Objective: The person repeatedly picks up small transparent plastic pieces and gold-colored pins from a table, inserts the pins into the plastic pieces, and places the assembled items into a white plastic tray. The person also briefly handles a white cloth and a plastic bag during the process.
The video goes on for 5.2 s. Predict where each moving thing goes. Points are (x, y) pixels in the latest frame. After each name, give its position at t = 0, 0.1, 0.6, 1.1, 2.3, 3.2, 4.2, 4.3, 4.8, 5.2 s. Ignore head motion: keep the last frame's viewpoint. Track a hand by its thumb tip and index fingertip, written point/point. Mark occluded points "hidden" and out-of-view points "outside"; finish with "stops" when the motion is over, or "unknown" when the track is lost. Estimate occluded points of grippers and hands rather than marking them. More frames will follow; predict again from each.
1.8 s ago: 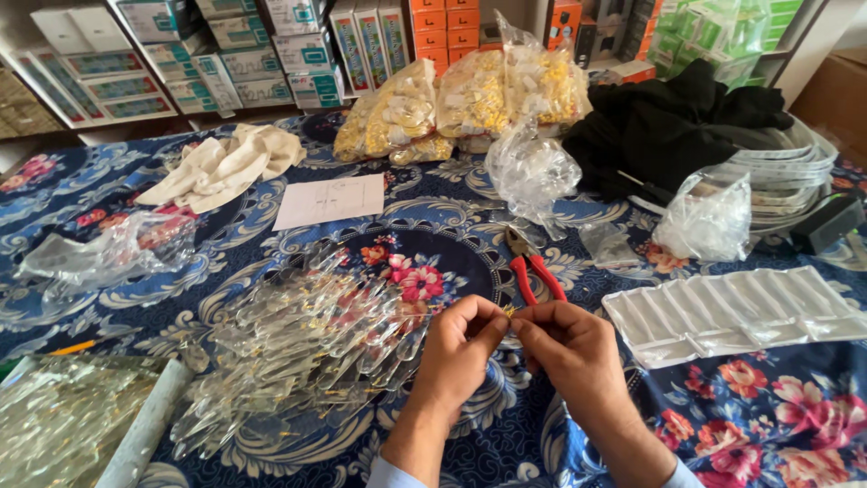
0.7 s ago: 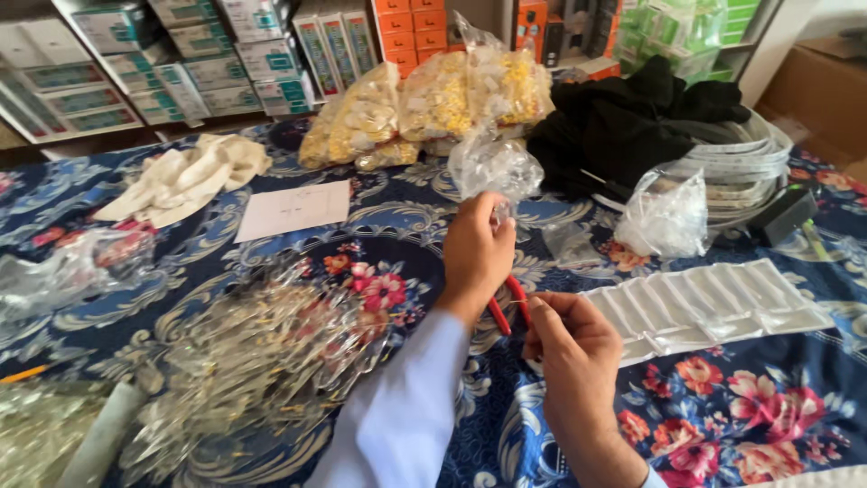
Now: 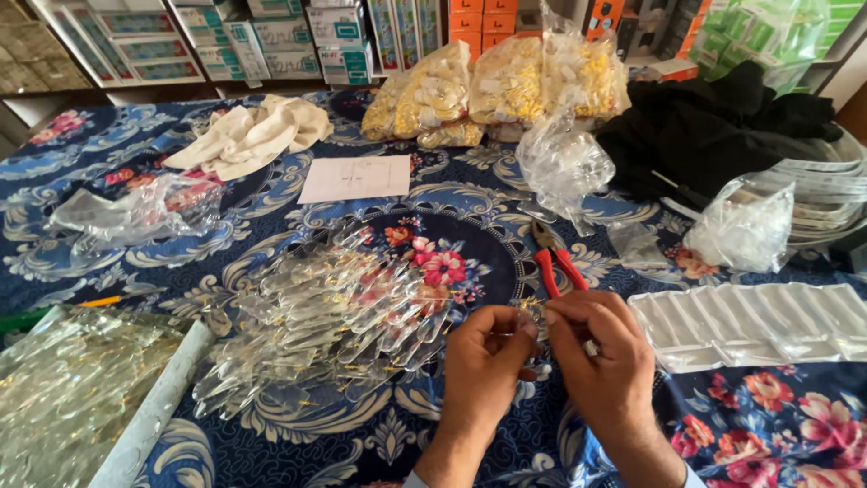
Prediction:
clear teardrop plastic piece: (526, 321) (526, 323) (528, 323) (530, 332) (520, 340) hidden hidden hidden hidden hidden
small gold pin: hidden hidden hidden hidden hidden hidden hidden hidden (527, 320) (548, 310)
left hand: (531, 325)/(533, 323) (533, 327)/(532, 323) (538, 328)/(536, 323) (535, 337)/(536, 329) (533, 343)/(528, 343) (419, 296)/(416, 301) (506, 332)/(508, 328) (506, 330)/(512, 322) (523, 325)/(524, 325) (522, 300)/(521, 303)
right hand: (555, 316)/(557, 305) (553, 318)/(554, 307) (547, 324)/(549, 312) (551, 317)/(545, 315) (553, 330)/(543, 327) (566, 312)/(563, 313) (527, 332)/(540, 331) (532, 335)/(539, 332) (536, 329)/(532, 327) (562, 314)/(553, 315)

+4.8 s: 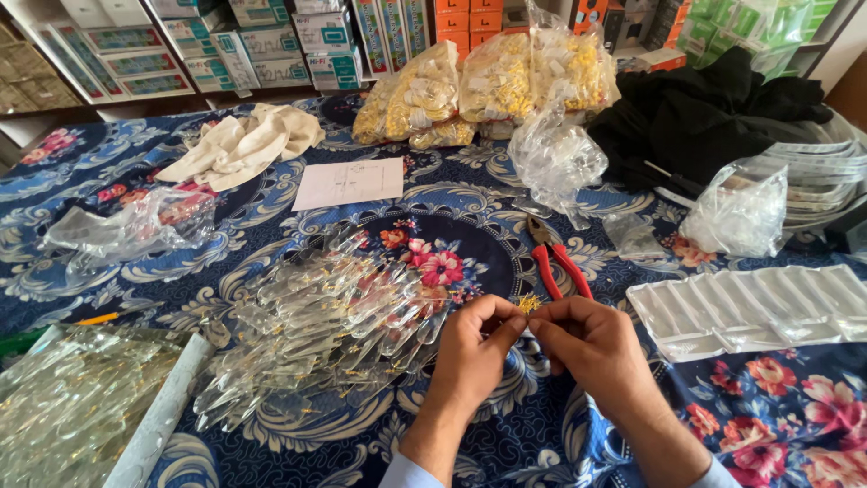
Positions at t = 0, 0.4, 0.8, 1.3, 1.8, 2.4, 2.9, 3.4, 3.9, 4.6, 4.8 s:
clear teardrop plastic piece: hidden hidden hidden hidden (519, 234) (511, 317) (521, 323) (523, 325) (531, 328) (520, 332) (520, 332)
small gold pin: (527, 316) (547, 306) (571, 301) (575, 303) (577, 293) (541, 304) (533, 317) (534, 319) (540, 319) (534, 323) (533, 324)
left hand: (523, 321)/(524, 322) (521, 297)/(520, 300) (546, 206)/(514, 197) (538, 209)/(500, 186) (529, 230)/(529, 219) (527, 326)/(516, 310) (529, 327)/(532, 319) (533, 331)/(531, 326) (537, 339)/(536, 334) (530, 328)/(529, 321) (530, 328)/(529, 321)
right hand: (536, 324)/(532, 323) (562, 309)/(553, 309) (583, 303)/(576, 305) (583, 304)/(578, 308) (589, 298)/(584, 297) (552, 310)/(550, 302) (544, 320)/(547, 311) (544, 323)/(547, 315) (553, 319)/(548, 316) (544, 328)/(547, 321) (543, 328)/(546, 322)

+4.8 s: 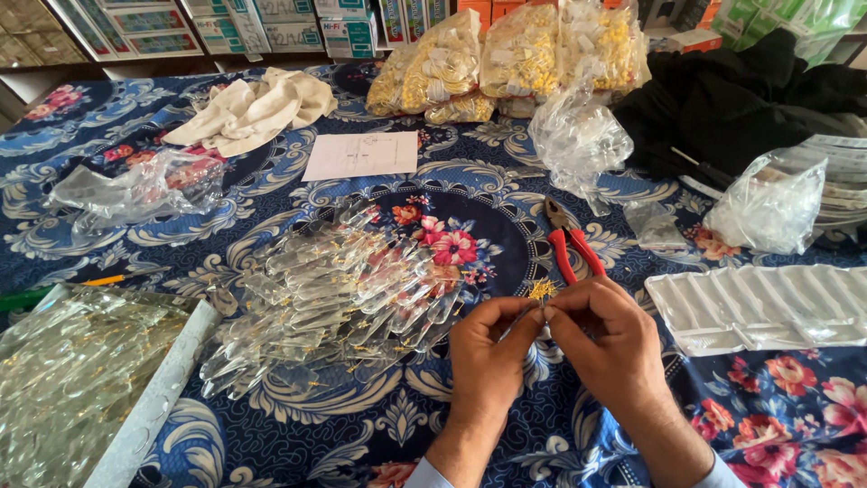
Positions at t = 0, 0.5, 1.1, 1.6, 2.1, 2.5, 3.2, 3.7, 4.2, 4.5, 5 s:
clear teardrop plastic piece: (531, 317) (530, 321) (489, 315) (390, 261) hidden hidden hidden hidden hidden hidden hidden
small gold pin: hidden hidden hidden hidden hidden hidden (539, 322) (540, 320) (565, 303) (572, 307) (586, 301)
left hand: (541, 314)/(540, 306) (542, 319)/(540, 316) (504, 301)/(502, 298) (422, 281)/(413, 273) (515, 303)/(514, 307) (516, 298)/(513, 301) (535, 329)/(544, 327) (533, 323)/(540, 322) (519, 211)/(520, 218) (524, 161)/(526, 165) (539, 225)/(534, 215)
right hand: (555, 314)/(558, 308) (560, 307)/(551, 306) (557, 301)/(547, 304) (560, 317)/(565, 305) (557, 316)/(562, 305) (551, 316)/(556, 303) (551, 322)/(545, 319) (550, 328)/(545, 319) (575, 308)/(570, 311) (581, 311)/(578, 312) (599, 306)/(598, 296)

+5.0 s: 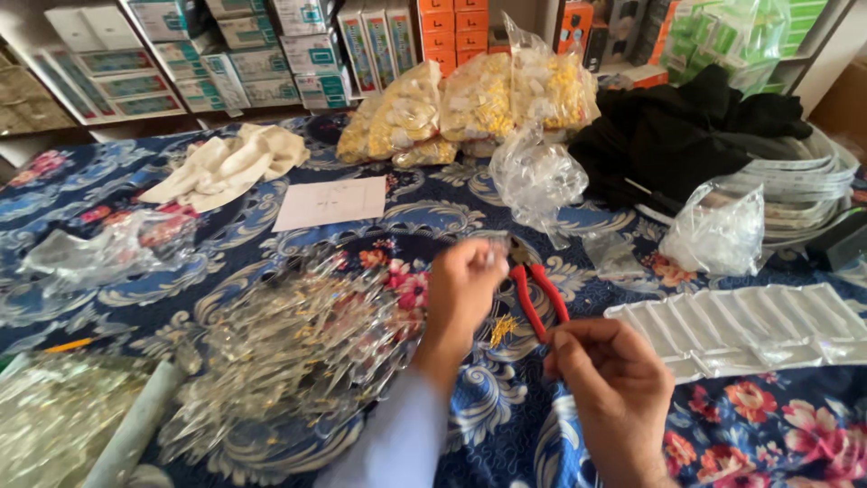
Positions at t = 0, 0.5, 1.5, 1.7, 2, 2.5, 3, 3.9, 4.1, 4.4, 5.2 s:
clear teardrop plastic piece: (490, 253) (511, 340) (505, 354) (505, 353) (498, 358) (499, 362) (396, 336) hidden hidden hidden hidden
small gold pin: (550, 335) (523, 336) (519, 343) (519, 342) (519, 344) hidden hidden hidden hidden hidden hidden
left hand: (506, 260)/(500, 250) (512, 345)/(516, 339) (512, 362)/(515, 351) (512, 359)/(512, 348) (517, 357)/(514, 355) (521, 367)/(513, 363) (410, 317)/(410, 319) (501, 343)/(495, 345) (491, 344)/(492, 345) (489, 338)/(487, 337) (514, 313)/(516, 314)
right hand: (563, 340)/(561, 330) (535, 346)/(537, 335) (533, 338)/(526, 335) (536, 340)/(529, 338) (534, 343)/(528, 343) (541, 347)/(533, 349) (537, 339)/(530, 341) (540, 336)/(544, 337) (536, 338)/(540, 338) (530, 343)/(534, 346) (557, 324)/(550, 327)

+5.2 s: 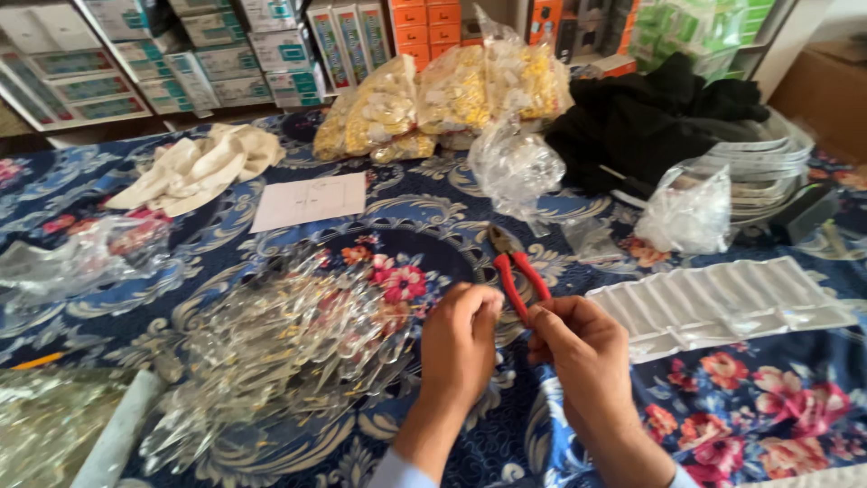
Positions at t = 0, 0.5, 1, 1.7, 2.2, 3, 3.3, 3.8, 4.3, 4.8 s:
clear teardrop plastic piece: hidden hidden (508, 240) (498, 329) (501, 334) (498, 349) (497, 350) (492, 358) hidden hidden
small gold pin: (527, 312) (569, 308) (550, 310) (510, 326) (509, 328) (510, 334) hidden hidden hidden hidden
left hand: (499, 301)/(500, 302) (548, 215)/(547, 220) (521, 238)/(516, 228) (505, 335)/(504, 322) (506, 341)/(507, 330) (509, 346)/(509, 340) (507, 349)/(506, 341) (503, 356)/(499, 352) (343, 309)/(352, 308) (330, 324)/(317, 325)
right hand: (540, 310)/(534, 313) (579, 310)/(574, 315) (564, 311)/(558, 310) (522, 334)/(522, 324) (520, 332)/(521, 321) (527, 334)/(521, 331) (523, 336)/(519, 334) (524, 344)/(518, 346) (510, 344)/(507, 347) (489, 361)/(490, 353)

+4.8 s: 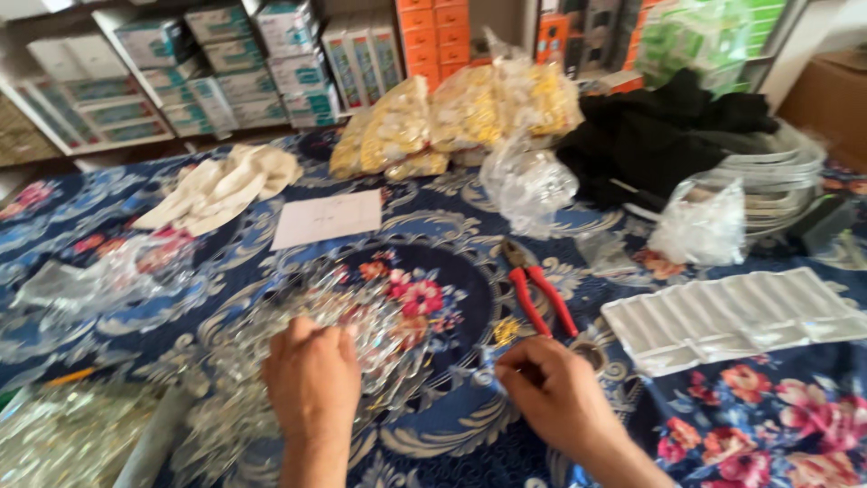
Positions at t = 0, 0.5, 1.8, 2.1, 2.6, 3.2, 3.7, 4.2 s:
white plastic tray: (729, 317) (729, 317) (740, 318) (731, 316) (725, 310) (542, 230) (505, 211) (488, 247)
left hand: (347, 339)/(335, 340) (539, 212)/(504, 138) (675, 341)/(626, 313) (646, 337)/(614, 305) (620, 294)/(604, 280) (465, 236)/(452, 229) (447, 213)/(435, 203) (452, 220)/(444, 205)
right hand: (506, 375)/(507, 367) (474, 410)/(476, 390) (818, 299)/(850, 301) (797, 296)/(806, 306) (814, 281)/(815, 289) (614, 175)/(618, 179) (521, 144)/(534, 132) (467, 200)/(477, 192)

